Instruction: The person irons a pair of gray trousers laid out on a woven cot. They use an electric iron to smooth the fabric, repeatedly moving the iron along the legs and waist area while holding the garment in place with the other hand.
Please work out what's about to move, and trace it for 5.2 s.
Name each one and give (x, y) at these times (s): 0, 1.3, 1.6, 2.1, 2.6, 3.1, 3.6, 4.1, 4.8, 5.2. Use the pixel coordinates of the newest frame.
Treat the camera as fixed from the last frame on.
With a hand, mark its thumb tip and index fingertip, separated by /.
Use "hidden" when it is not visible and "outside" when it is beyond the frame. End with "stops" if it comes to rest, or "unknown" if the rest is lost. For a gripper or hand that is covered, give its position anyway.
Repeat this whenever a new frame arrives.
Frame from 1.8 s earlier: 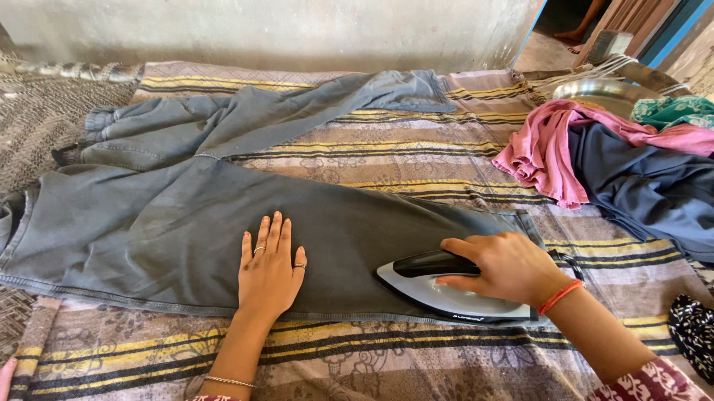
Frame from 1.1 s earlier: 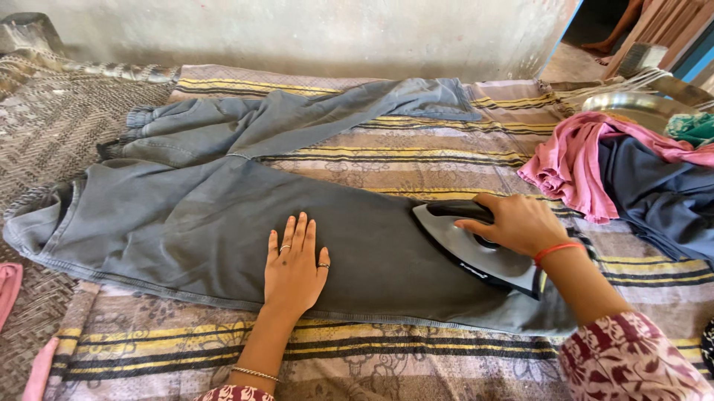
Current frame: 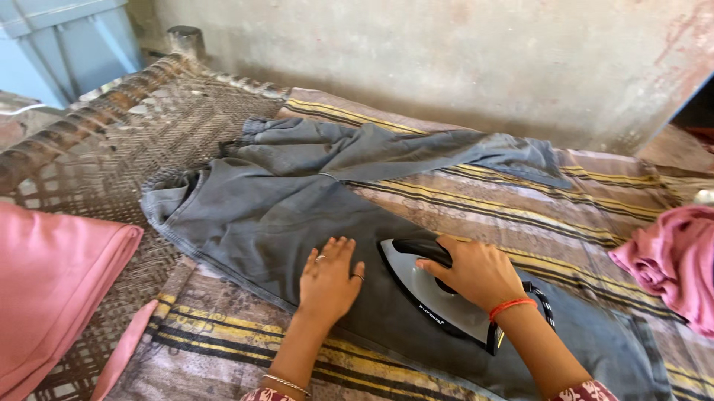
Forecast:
gray and black electric iron: (441, 284) (399, 256) (407, 246) (382, 314) (393, 320) (498, 307) outside outside (567, 286) (442, 292)
gray trousers: (340, 217) (340, 217) (340, 217) (340, 217) (340, 217) (340, 217) (340, 217) (369, 237) (365, 229) (360, 223)
left hand: (359, 266)/(349, 241) (331, 258)/(316, 230) (331, 258)/(315, 230) (317, 242)/(315, 230) (326, 257)/(319, 234) (397, 351)/(387, 283) outside/(572, 363) outside (285, 238)/(238, 215) (255, 235)/(193, 220)
right hand: (420, 264)/(440, 250) (376, 223)/(404, 214) (380, 217)/(409, 211) (352, 298)/(373, 273) (374, 306)/(391, 275) (517, 289)/(527, 281) outside outside (580, 257)/(583, 278) (423, 264)/(448, 250)

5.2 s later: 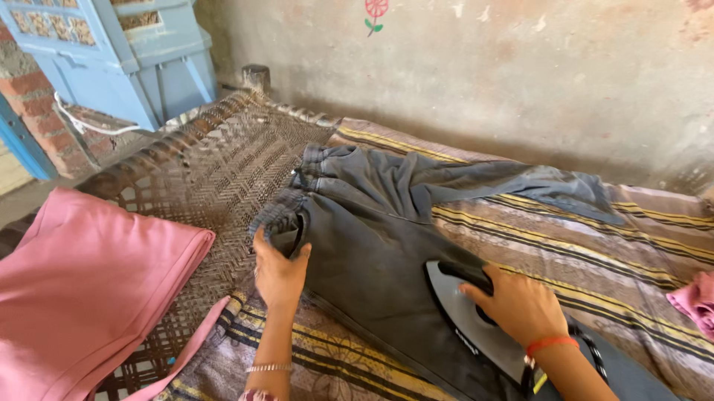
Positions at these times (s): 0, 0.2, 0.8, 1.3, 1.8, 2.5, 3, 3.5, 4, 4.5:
gray and black electric iron: (482, 321) (469, 295) (428, 291) (433, 314) (433, 295) (451, 322) (433, 299) (421, 290) (398, 282) (373, 298)
gray trousers: (402, 247) (405, 250) (406, 249) (425, 253) (425, 253) (425, 253) (425, 253) (425, 253) (413, 242) (409, 245)
left hand: (308, 249)/(259, 230) (282, 254)/(277, 223) (306, 257)/(294, 255) (348, 252)/(350, 241) (399, 296)/(395, 267) (398, 293)/(394, 265) (399, 293)/(393, 266) (381, 286)/(380, 266) (320, 262)/(316, 236) (300, 255)/(308, 237)
right hand: (464, 289)/(490, 279) (449, 265)/(472, 263) (410, 267)/(431, 255) (422, 298)/(446, 284) (425, 270)/(447, 264) (605, 254)/(648, 243) (429, 274)/(452, 267) (419, 269)/(437, 256) (391, 255)/(411, 244) (370, 280)/(385, 259)

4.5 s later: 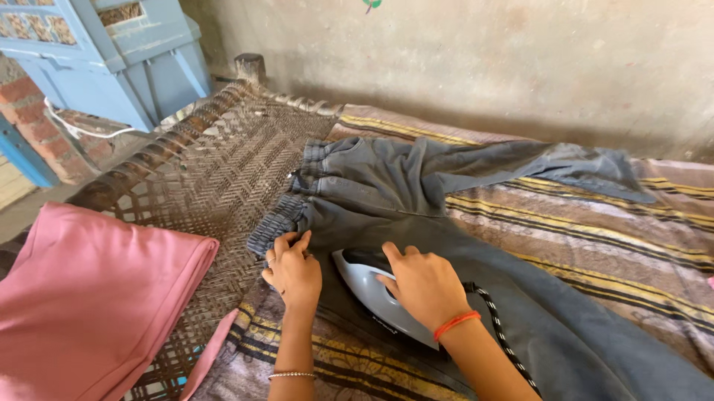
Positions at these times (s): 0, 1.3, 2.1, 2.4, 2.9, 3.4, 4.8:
gray and black electric iron: (385, 294) (423, 276) (396, 252) (388, 251) (412, 258) (433, 254) (385, 292)
gray trousers: (418, 234) (418, 217) (414, 223) (416, 218) (419, 234) stops
left hand: (304, 255)/(310, 234) (346, 181)/(348, 180) (315, 212)/(302, 198) (308, 209)/(303, 194) (365, 241)/(360, 214) (367, 242)/(361, 221) (326, 230)/(331, 215)
right hand: (379, 277)/(394, 253) (419, 253)/(433, 229) (385, 230)/(403, 215) (380, 230)/(396, 213) (401, 229)/(409, 215) (431, 230)/(443, 213) (385, 270)/(392, 246)

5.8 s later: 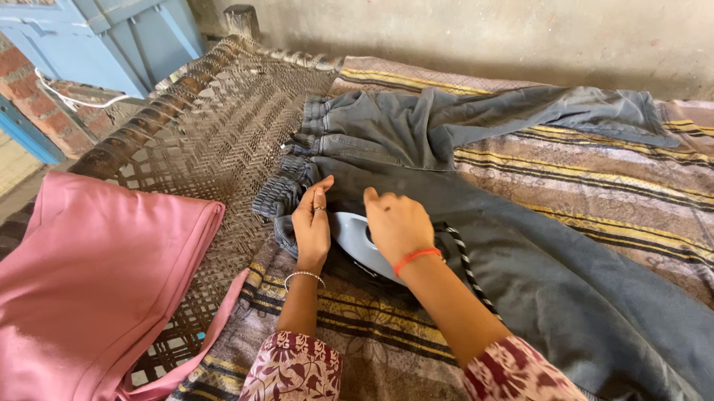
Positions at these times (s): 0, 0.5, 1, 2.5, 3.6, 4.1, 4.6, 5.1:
gray and black electric iron: (370, 245) (396, 279) (378, 248) (436, 215) (442, 274) (425, 246) (399, 241) (381, 260)
left hand: (320, 189)/(329, 182) (330, 194)/(337, 188) (311, 186)/(327, 180) (364, 211)/(354, 190) (363, 212)/(353, 192) (355, 212)/(352, 193) (332, 202)/(337, 186) (286, 202)/(243, 189)
right hand: (379, 209)/(378, 205) (415, 262)/(409, 245) (395, 223)/(392, 215) (449, 193)/(448, 176) (465, 259)/(459, 237) (439, 231)/(438, 209) (414, 225)/(412, 205) (392, 251)/(393, 227)

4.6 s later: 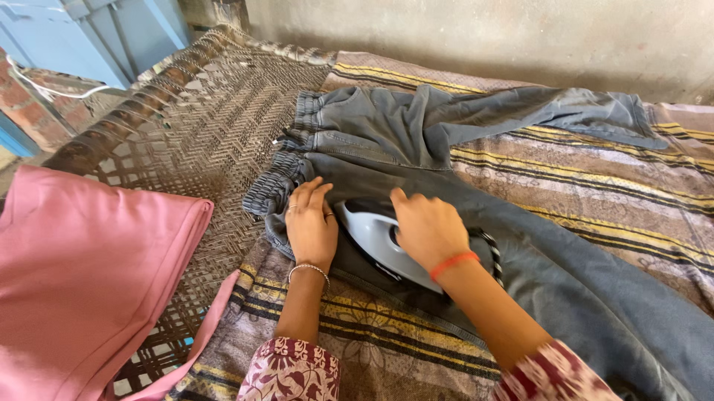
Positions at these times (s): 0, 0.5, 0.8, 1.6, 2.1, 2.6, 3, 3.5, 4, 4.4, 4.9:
gray and black electric iron: (390, 243) (372, 262) (353, 247) (375, 227) (403, 230) (390, 216) (422, 220) (399, 201) (437, 210) (442, 223) (437, 231)
gray trousers: (424, 195) (415, 199) (423, 195) (414, 190) (421, 185) (415, 181) (419, 176) (423, 188) stops
left hand: (323, 203)/(327, 187) (274, 203)/(230, 189) (257, 207)/(251, 188) (296, 204)/(300, 186) (294, 209)/(293, 191) (295, 210)/(291, 198) (341, 160)/(343, 155) (353, 160)/(354, 154) (374, 203)/(363, 179) (374, 200)/(364, 177) (369, 198)/(365, 179)
right hand: (405, 227)/(404, 206) (384, 253)/(385, 228) (365, 235)/(367, 212) (389, 197)/(384, 188) (423, 209)/(416, 190) (403, 197)/(397, 181) (440, 205)/(436, 186) (406, 172)/(404, 166) (453, 181)/(451, 176) (458, 199)/(457, 189) (450, 209)/(450, 196)

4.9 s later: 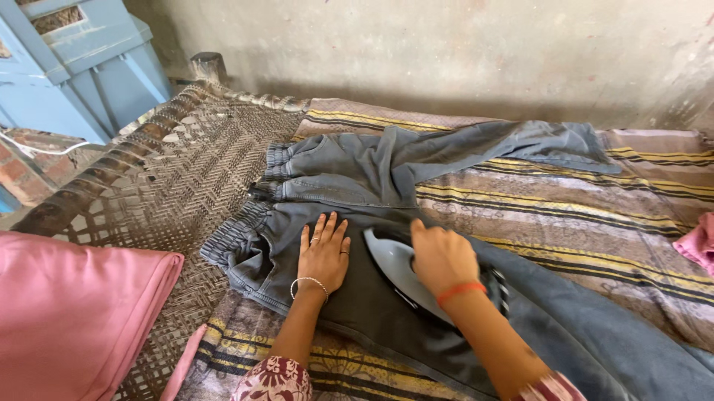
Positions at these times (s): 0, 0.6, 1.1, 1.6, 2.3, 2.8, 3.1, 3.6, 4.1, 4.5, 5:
gray and black electric iron: (415, 273) (408, 319) (411, 322) (457, 329) (473, 307) (463, 285) (457, 305) (439, 294) (417, 284) (410, 322) (393, 287)
left hand: (347, 241)/(343, 221) (341, 234)/(346, 217) (340, 240)/(346, 228) (357, 253)/(360, 229) (392, 276)/(387, 246) (393, 277)/(390, 249) (393, 277)/(388, 249) (378, 270)/(376, 244) (341, 263)/(328, 236) (340, 266)/(329, 240) (330, 256)/(333, 241)
right hand: (425, 249)/(425, 237) (426, 301)/(419, 280) (422, 297)/(416, 279) (477, 298)/(476, 293) (492, 278)/(492, 276) (465, 265)/(475, 252) (431, 278)/(468, 273) (415, 268)/(446, 258) (392, 257)/(424, 251) (386, 298)/(417, 279) (367, 260)/(400, 250)

